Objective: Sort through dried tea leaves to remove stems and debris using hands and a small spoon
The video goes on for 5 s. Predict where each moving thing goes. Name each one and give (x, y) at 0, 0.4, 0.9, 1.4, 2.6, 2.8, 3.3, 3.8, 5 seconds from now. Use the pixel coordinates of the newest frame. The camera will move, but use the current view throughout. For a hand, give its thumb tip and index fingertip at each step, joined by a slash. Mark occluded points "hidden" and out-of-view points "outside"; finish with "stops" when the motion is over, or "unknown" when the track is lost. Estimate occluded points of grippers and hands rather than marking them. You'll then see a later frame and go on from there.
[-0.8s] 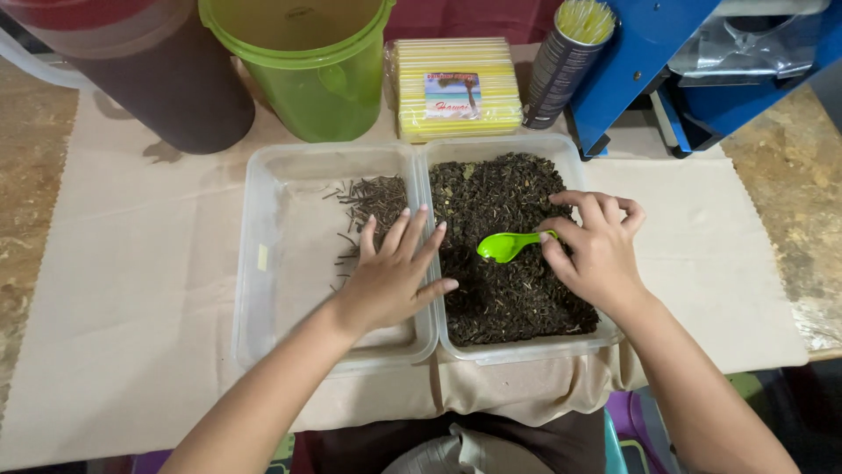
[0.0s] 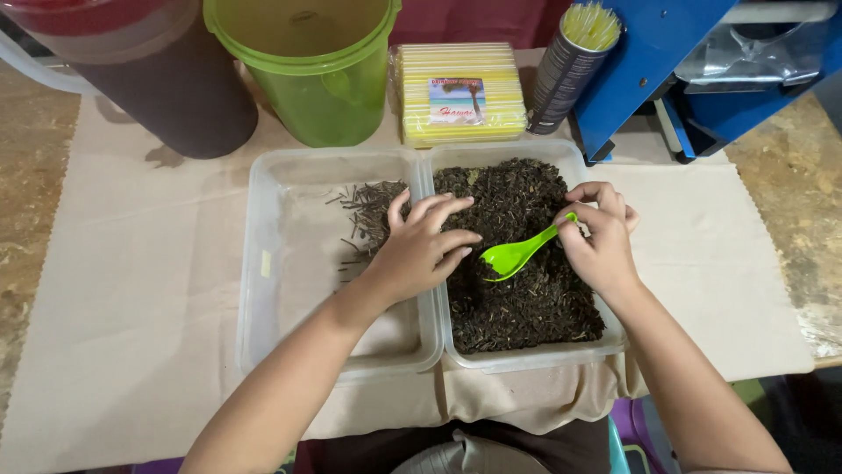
small green plastic spoon: (524, 252) (506, 232) (507, 239) (507, 241) (514, 242) (511, 235) (497, 183) stops
left hand: (467, 247)/(475, 240) (452, 251)/(476, 252) (455, 257)/(475, 257) (459, 260)/(471, 259) (470, 265)/(479, 263) (468, 259)/(474, 255) (451, 222)/(456, 218) (452, 223)/(457, 219) (446, 215)/(448, 211)
right hand: (560, 224)/(560, 230) (542, 196)/(536, 201) (537, 201)/(531, 208) (536, 201)/(529, 211) (542, 198)/(534, 209) (547, 194)/(536, 203) (532, 197)/(525, 180) (527, 201)/(521, 184) (532, 201)/(524, 187)

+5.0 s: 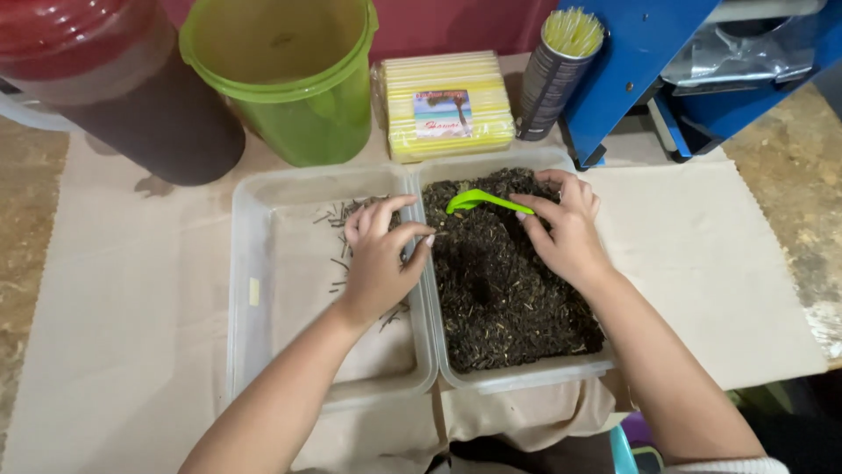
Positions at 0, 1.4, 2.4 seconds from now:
small green plastic spoon: (483, 199) (481, 271) (520, 302)
left hand: (432, 236)/(434, 231) (448, 341)/(428, 283) (434, 248)/(425, 220)
right hand: (522, 214)/(512, 201) (507, 263)/(509, 261) (503, 250)/(516, 255)

